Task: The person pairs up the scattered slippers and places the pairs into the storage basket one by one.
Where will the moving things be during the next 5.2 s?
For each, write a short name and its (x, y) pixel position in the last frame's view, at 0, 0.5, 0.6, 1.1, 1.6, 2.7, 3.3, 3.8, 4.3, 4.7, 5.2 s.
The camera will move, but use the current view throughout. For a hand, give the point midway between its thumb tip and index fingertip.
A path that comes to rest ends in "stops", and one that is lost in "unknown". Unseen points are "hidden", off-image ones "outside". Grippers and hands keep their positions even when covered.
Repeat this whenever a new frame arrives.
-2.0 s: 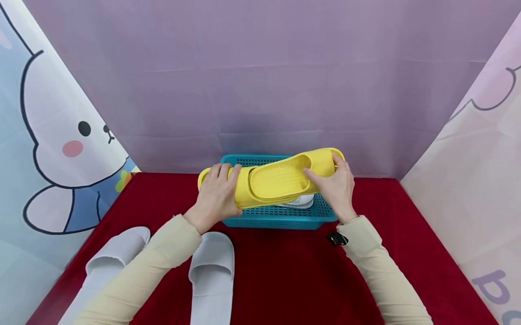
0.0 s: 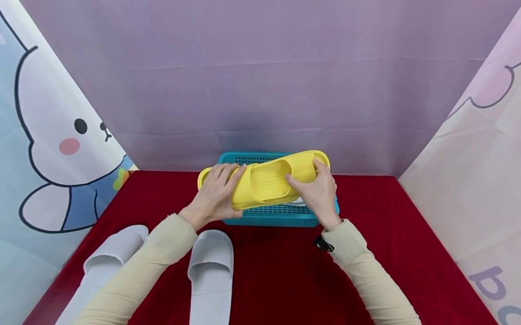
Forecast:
yellow slipper: (245, 188) (246, 187) (246, 187) (246, 187) (246, 188) (244, 190) (248, 191) (248, 193) (251, 189) (257, 191) (265, 201)
yellow slipper: (286, 177) (284, 177) (283, 177) (282, 178) (279, 180) (277, 181) (280, 182) (280, 185) (278, 179) (285, 183) (284, 199)
left hand: (243, 189) (244, 188) (244, 189) (244, 188) (243, 190) (241, 191) (245, 192) (243, 193) (246, 186) (253, 187) (253, 187)
right hand: (299, 167) (296, 168) (295, 168) (292, 169) (289, 171) (292, 167) (296, 169) (308, 168) (327, 181) (323, 194) (319, 198)

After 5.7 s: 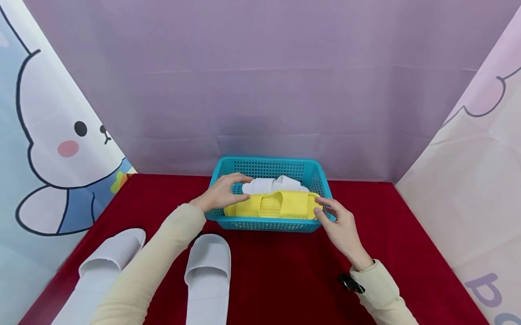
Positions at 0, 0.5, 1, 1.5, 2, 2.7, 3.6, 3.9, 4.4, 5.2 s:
pale lavender slipper: (96, 278) (96, 278) (96, 278) (96, 278) (96, 278) (93, 281) (97, 276) (104, 271) (127, 249) (152, 207)
left hand: (250, 189) (241, 199) (218, 224) (181, 238) (129, 245) (113, 260) (115, 264) (117, 260) (124, 239) (135, 201)
right hand: (314, 205) (306, 209) (284, 226) (262, 247) (238, 256) (216, 255) (208, 256) (210, 257) (209, 252) (214, 252)

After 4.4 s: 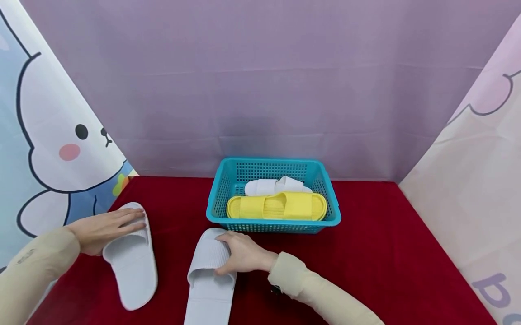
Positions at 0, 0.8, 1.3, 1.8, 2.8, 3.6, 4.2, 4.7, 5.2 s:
pale lavender slipper: (130, 255) (155, 212) (163, 204) (179, 202) (204, 205) (221, 206) (227, 205) (233, 205) (237, 204)
pale lavender slipper: (212, 283) (215, 282) (228, 268) (254, 247) (281, 213) (292, 199) (293, 193) (292, 191) (286, 192)
left hand: (126, 243) (137, 205) (144, 198) (161, 198) (187, 202) (208, 206) (216, 203) (225, 202) (234, 202)
right hand: (213, 256) (218, 255) (240, 235) (272, 212) (304, 189) (317, 181) (319, 180) (319, 178) (314, 181)

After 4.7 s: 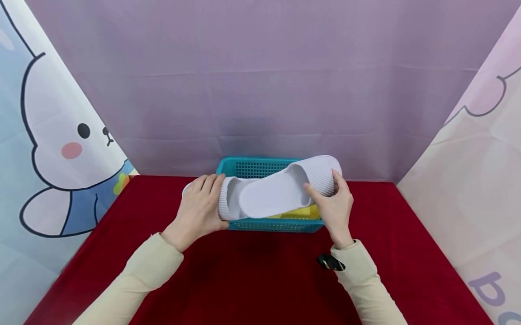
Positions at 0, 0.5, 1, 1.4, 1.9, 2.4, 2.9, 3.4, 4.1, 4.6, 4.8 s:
pale lavender slipper: (234, 199) (238, 199) (242, 198) (245, 197) (247, 196) (250, 197) (252, 196) stops
pale lavender slipper: (291, 189) (286, 190) (283, 190) (281, 190) (278, 190) stops
left hand: (225, 200) (234, 200) (240, 199) (243, 199) (246, 199) (249, 198) (252, 198) (255, 197) stops
right hand: (318, 176) (313, 179) (310, 182) (307, 184) (301, 186) (298, 187) (296, 188) (293, 190) (289, 191) stops

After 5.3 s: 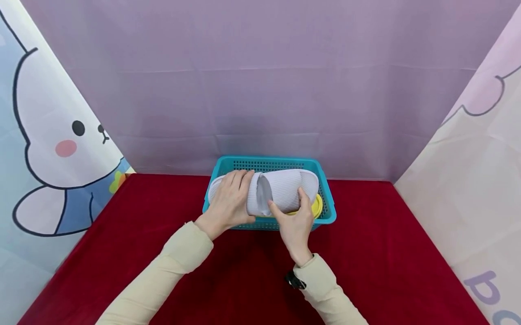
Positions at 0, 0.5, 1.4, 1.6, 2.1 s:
pale lavender slipper: (252, 194) (252, 194) (252, 193) (248, 191) (249, 180)
pale lavender slipper: (272, 191) (273, 189) (272, 189) (269, 186) (269, 176)
left hand: (253, 195) (255, 196) (256, 194) (252, 191) (253, 178)
right hand: (283, 193) (287, 190) (287, 190) (293, 190) (306, 199)

